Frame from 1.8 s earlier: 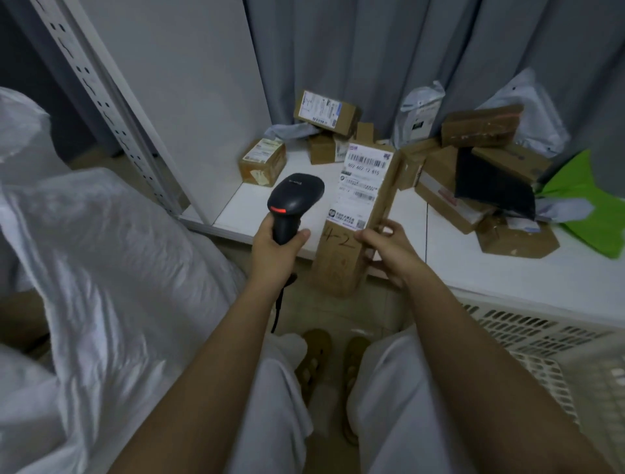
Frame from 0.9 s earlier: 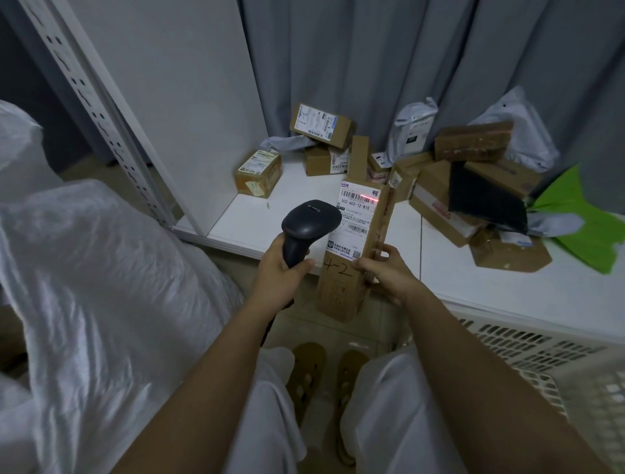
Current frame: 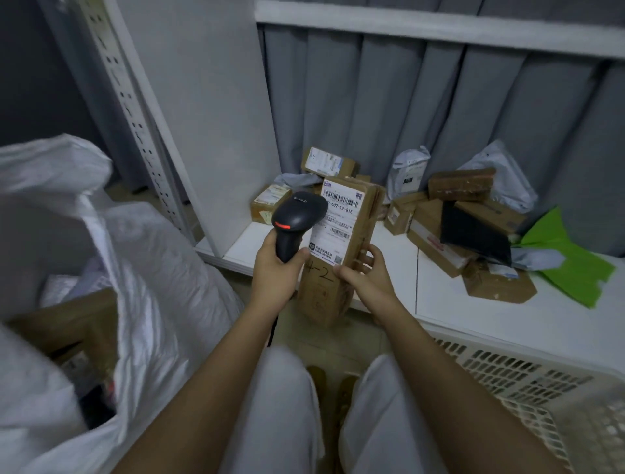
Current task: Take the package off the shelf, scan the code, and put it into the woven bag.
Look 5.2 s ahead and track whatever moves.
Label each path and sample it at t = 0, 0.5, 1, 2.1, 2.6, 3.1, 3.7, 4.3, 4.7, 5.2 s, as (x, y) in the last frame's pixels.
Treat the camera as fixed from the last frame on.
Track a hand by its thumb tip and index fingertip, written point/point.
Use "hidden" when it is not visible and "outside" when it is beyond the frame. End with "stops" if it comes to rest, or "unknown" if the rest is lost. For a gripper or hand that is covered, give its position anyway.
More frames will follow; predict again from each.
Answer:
black barcode scanner: (296, 219) outside outside (389, 206) (444, 227) (429, 224) (396, 211) (322, 216) (315, 217) (322, 232)
long cardboard box marked 4-2: (338, 249) (214, 114) (85, 214) hidden hidden hidden hidden hidden hidden hidden
black plastic mailer: (475, 234) (475, 234) (475, 234) (475, 234) (475, 230) (475, 210) (493, 203) (387, 241) (356, 257) (370, 247)
left hand: (307, 247)/(297, 229) outside outside (398, 237)/(387, 225) (446, 244)/(440, 236) (432, 241)/(429, 235) (407, 229)/(399, 223) (343, 239)/(327, 226) (323, 243)/(313, 219) (325, 255)/(316, 234)
right hand: (334, 264)/(358, 243) (72, 107)/(174, 91) outside (464, 279)/(455, 270) (468, 270)/(492, 244) (500, 223)/(501, 210) (513, 194)/(505, 192) (404, 256)/(404, 247) (391, 247)/(388, 247) (392, 225)/(391, 229)

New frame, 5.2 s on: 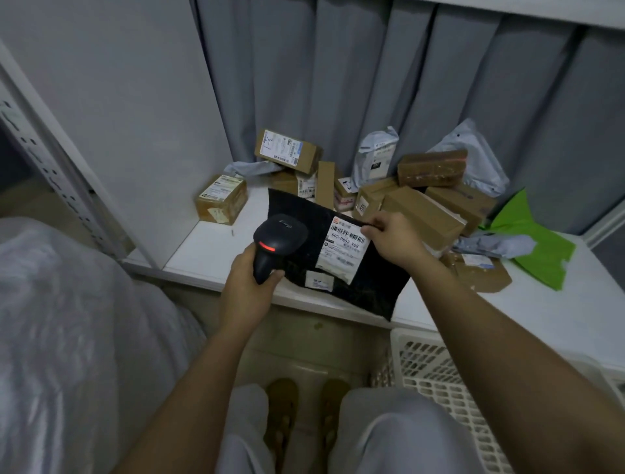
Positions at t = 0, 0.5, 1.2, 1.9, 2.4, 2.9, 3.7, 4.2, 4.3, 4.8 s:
black barcode scanner: (277, 241) (313, 247) (312, 242) hidden hidden hidden (282, 179) (367, 202) (365, 208) (342, 225)
black plastic mailer: (339, 254) (360, 250) (368, 244) outside outside outside outside stops
cardboard box marked 6-2: (425, 220) (425, 220) (425, 220) (425, 220) (425, 220) (425, 220) (425, 220) (420, 222) (419, 221) (368, 251)
left hand: (283, 271)/(271, 245) (317, 276)/(308, 251) (318, 273)/(309, 244) unknown
right hand: (363, 227)/(362, 233) (374, 219)/(369, 222) (380, 210)/(374, 216) unknown

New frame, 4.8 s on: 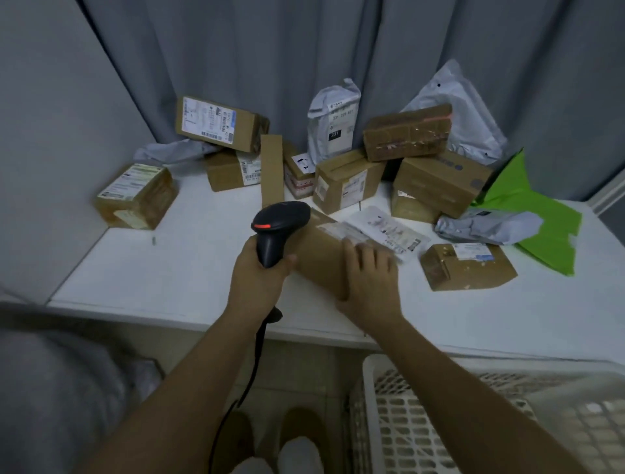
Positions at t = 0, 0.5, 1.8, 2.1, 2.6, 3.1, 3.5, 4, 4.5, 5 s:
black barcode scanner: (277, 227) (213, 246) (222, 284) (218, 281) (210, 281) (41, 232) hidden hidden hidden hidden
cardboard box marked 6-2: (327, 254) (288, 278) (264, 264) (265, 262) (266, 261) (129, 221) hidden hidden hidden hidden
large white woven bag: (63, 396) (63, 396) (63, 396) (63, 396) (63, 396) (63, 396) (63, 396) (63, 396) outside outside
left hand: (293, 255)/(280, 243) (233, 270)/(221, 263) (222, 321)/(213, 290) (221, 318)/(209, 286) (211, 320)/(200, 291) (99, 299)/(53, 247) unknown
right hand: (343, 306)/(353, 245) (315, 261)/(359, 252) (301, 273)/(320, 236) (302, 273)/(321, 235) (303, 271)/(322, 236) (231, 243)/(296, 183) unknown

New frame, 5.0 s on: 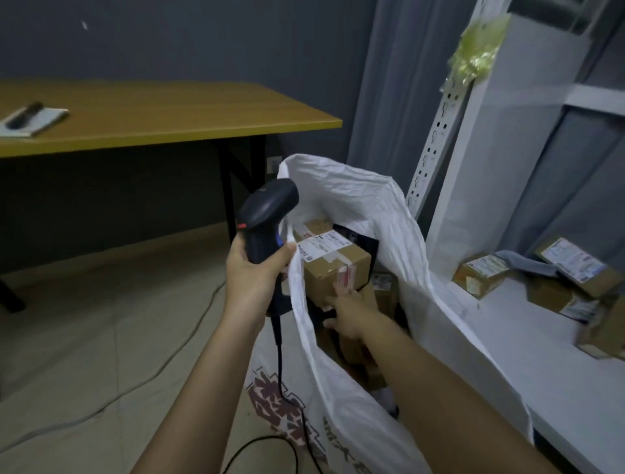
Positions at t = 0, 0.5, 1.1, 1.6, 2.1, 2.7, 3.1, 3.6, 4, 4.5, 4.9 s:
black barcode scanner: (266, 217) (341, 233) outside outside outside outside outside outside outside (620, 370) outside
cardboard box marked 6-2: (330, 264) (350, 324) stops
large white woven bag: (361, 323) (358, 320) (348, 339) stops
left hand: (294, 243)/(270, 225) (356, 269)/(340, 235) outside outside outside outside outside outside outside outside/(614, 377) outside
right hand: (323, 322)/(325, 304) (455, 301)/(443, 273) (610, 369)/(619, 336) outside outside outside outside outside outside outside outside

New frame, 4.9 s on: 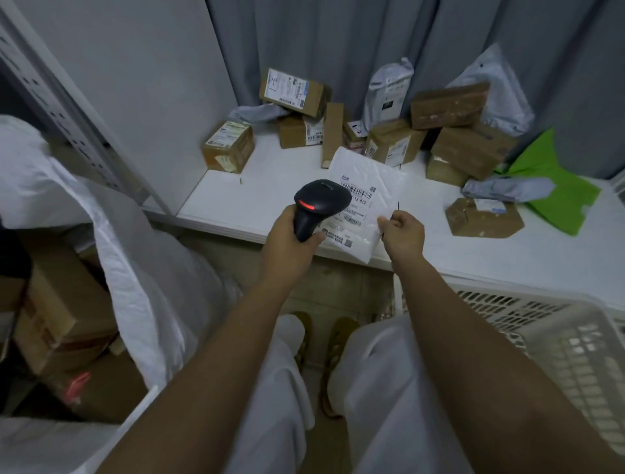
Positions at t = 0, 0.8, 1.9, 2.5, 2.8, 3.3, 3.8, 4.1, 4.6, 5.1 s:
black barcode scanner: (318, 205) (315, 209) outside outside outside (435, 194) (407, 188) (391, 186) (317, 179) (268, 179)
flat white padded envelope: (358, 203) (357, 205) (109, 63) (76, 282) (66, 297) stops
small taped cardboard box: (484, 218) (484, 218) (484, 218) (484, 218) (484, 218) (484, 218) (486, 216) (449, 215) (380, 197) (326, 194)
left hand: (325, 232)/(311, 212) (319, 236)/(304, 215) outside outside (30, 319)/outside (434, 223)/(422, 201) (407, 207)/(400, 200) (395, 205)/(389, 196) (340, 198)/(321, 187) (294, 193)/(273, 184)
right hand: (381, 218)/(385, 223) (381, 218)/(382, 222) (117, 150)/(119, 152) (21, 337)/(7, 315) (194, 233)/(161, 230) (498, 277)/(485, 272) (461, 221)/(465, 192) (441, 221)/(440, 197) (363, 227)/(400, 171) (319, 224)/(348, 175)

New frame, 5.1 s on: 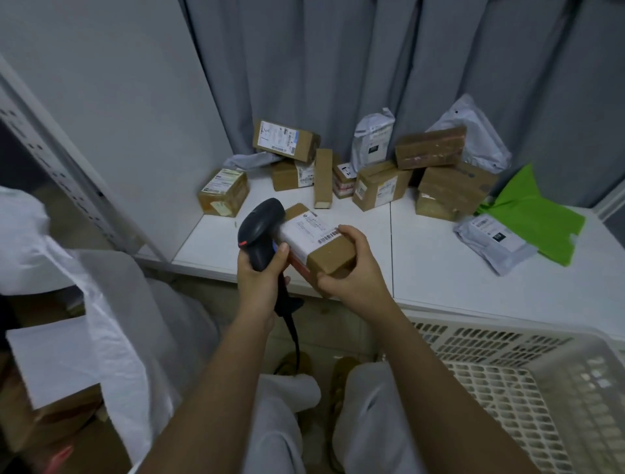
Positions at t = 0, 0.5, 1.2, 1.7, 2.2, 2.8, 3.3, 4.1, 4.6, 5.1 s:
black barcode scanner: (260, 231) (240, 233) (237, 227) (291, 249) (296, 259) (296, 260) (289, 241) hidden outside outside
small taped cardboard box: (315, 244) (302, 251) (318, 246) (351, 238) (351, 241) (351, 240) (352, 221) outside outside outside
large white woven bag: (88, 332) (88, 332) (88, 332) (88, 332) (88, 332) (88, 332) (88, 332) (88, 332) (40, 367) (38, 371)
left hand: (285, 244)/(264, 235) (269, 242)/(246, 240) (262, 243)/(236, 233) (297, 274)/(285, 251) (296, 285)/(287, 263) (296, 287)/(286, 267) (299, 269)/(283, 251) unknown
right hand: (311, 274)/(336, 225) (313, 285)/(328, 234) (329, 277)/(352, 234) (360, 271)/(382, 228) (359, 269)/(382, 226) (360, 269)/(382, 228) (354, 258)/(390, 216) outside (18, 365)/outside (24, 352)/(36, 330)

